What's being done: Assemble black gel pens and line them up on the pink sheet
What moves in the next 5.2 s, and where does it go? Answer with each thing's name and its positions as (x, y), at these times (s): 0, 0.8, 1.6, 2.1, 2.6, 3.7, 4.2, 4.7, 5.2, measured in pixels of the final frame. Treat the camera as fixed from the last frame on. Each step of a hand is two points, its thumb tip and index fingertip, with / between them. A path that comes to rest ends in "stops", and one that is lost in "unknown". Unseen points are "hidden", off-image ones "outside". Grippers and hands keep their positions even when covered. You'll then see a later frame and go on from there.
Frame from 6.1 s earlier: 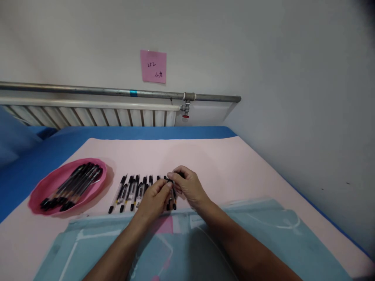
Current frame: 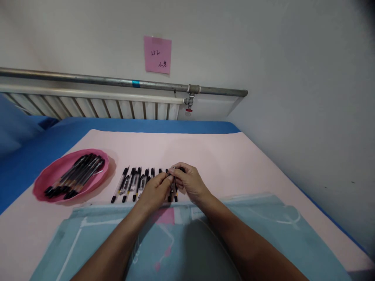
clear pen barrel with black ends: (168, 176) (162, 193) (166, 185) (166, 185) (171, 180) (173, 183) (173, 183) (166, 176) (168, 180)
thin black ink refill: hidden hidden hidden hidden (176, 169) (187, 166) (192, 162) stops
pen cap with black clip: hidden hidden hidden hidden (187, 175) (199, 166) (205, 164) hidden hidden
left hand: (174, 177)/(172, 184) (171, 174)/(172, 183) (175, 174)/(173, 183) (175, 173)/(172, 183) (177, 177)/(175, 186) (178, 183)/(174, 193) (177, 183)/(173, 194) (172, 173)/(172, 182) (170, 171)/(172, 171)
right hand: (169, 169)/(172, 172) (172, 169)/(169, 169) (172, 167)/(174, 170) (170, 167)/(172, 170) (178, 161)/(178, 162) (195, 151)/(196, 153) (201, 149)/(202, 151) stops

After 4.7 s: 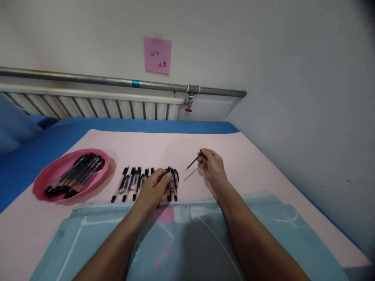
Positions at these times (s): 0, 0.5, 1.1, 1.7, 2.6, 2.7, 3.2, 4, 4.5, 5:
clear pen barrel with black ends: (166, 176) (168, 179) (172, 180) (182, 180) (182, 185) stops
thin black ink refill: (193, 162) (194, 161) (194, 161) (196, 160) (192, 168) (191, 169) (185, 173) (184, 176) (183, 185) (183, 185)
pen cap with black clip: hidden hidden hidden hidden hidden hidden (191, 164) (191, 164) (191, 176) (189, 175)
left hand: (172, 173)/(172, 181) (170, 170)/(172, 170) (174, 170)/(176, 172) (186, 168)/(184, 176) (177, 176)/(178, 179) (175, 176)/(176, 178) (189, 184)/(190, 188) (190, 192)/(190, 194) (176, 178)/(179, 182) (175, 177)/(176, 182)
right hand: (201, 149)/(203, 150) (202, 149)/(203, 150) (203, 150)/(204, 150) (208, 148)/(208, 149) (198, 153)/(199, 154) (197, 154)/(198, 155) (185, 164)/(185, 166) (186, 165)/(185, 166) (191, 176)/(188, 180) (190, 177)/(185, 177)

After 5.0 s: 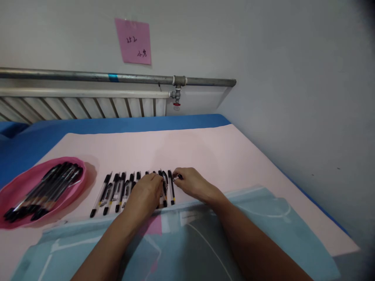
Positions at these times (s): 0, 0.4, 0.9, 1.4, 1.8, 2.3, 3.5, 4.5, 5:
clear pen barrel with black ends: hidden hidden hidden hidden hidden (121, 155) (167, 176) stops
pen cap with black clip: hidden hidden hidden hidden hidden (123, 147) (171, 169) hidden hidden
left hand: (160, 182)/(163, 186) (161, 181)/(163, 185) (159, 180)/(161, 183) (108, 162)/(113, 160) (62, 180)/(62, 178) (120, 159)/(123, 159) (171, 176)/(169, 183) stops
right hand: (178, 179)/(172, 179) (179, 186)/(174, 187) (179, 180)/(172, 177) (175, 171)/(173, 171) (175, 171)/(173, 172) (175, 162)/(172, 166) (173, 164)/(175, 169) (170, 165)/(173, 168) (168, 169)/(171, 170)

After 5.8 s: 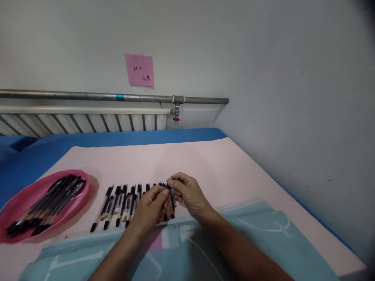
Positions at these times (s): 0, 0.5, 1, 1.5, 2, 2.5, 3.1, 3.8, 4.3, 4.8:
clear pen barrel with black ends: (166, 191) (166, 190) (166, 190) (167, 193) (165, 198) (163, 209) (179, 195) (178, 198) (177, 201) (177, 201)
thin black ink refill: hidden hidden hidden (174, 181) (191, 173) (192, 202) (193, 199) (187, 200) (174, 193) (167, 185)
left hand: (170, 189)/(167, 198) (171, 188)/(167, 197) (170, 188)/(166, 198) (172, 190)/(169, 200) (172, 194)/(167, 202) (173, 192)/(171, 196) (167, 188)/(168, 190) (167, 189)/(168, 195) (177, 197)/(175, 210) (173, 194)/(170, 208)
right hand: (169, 179)/(171, 182) (168, 181)/(167, 180) (169, 180)/(172, 182) (177, 173)/(177, 175) (201, 159)/(203, 161) (182, 178)/(185, 179) (182, 177)/(187, 179) (175, 183)/(180, 183) (173, 174)/(178, 177) (168, 184)/(171, 188)

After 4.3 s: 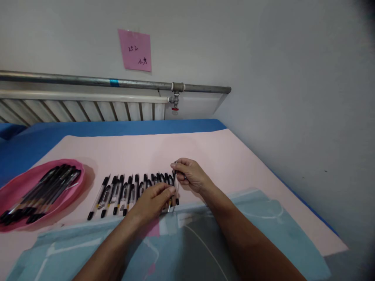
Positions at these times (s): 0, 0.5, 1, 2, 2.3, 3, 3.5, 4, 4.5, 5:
thin black ink refill: (173, 183) (166, 175) (184, 183) (179, 186) (177, 187) stops
pen cap with black clip: hidden hidden hidden hidden hidden (186, 176) (179, 182) stops
left hand: (176, 186)/(173, 198) (171, 184)/(168, 197) (166, 184)/(165, 194) (165, 186)/(163, 197) (166, 187)/(164, 198) (165, 188)/(164, 199) (165, 189)/(163, 198) (129, 168)/(133, 169) (47, 179)/(42, 179) (51, 181)/(45, 181)
right hand: (171, 164)/(177, 166) (166, 174)/(170, 177) (183, 178)/(186, 178) (180, 180)/(181, 185) (179, 178)/(177, 182) (184, 179)/(180, 177) (183, 180)/(179, 180) (188, 184)/(188, 190) (185, 176)/(185, 181) (184, 177)/(183, 183)

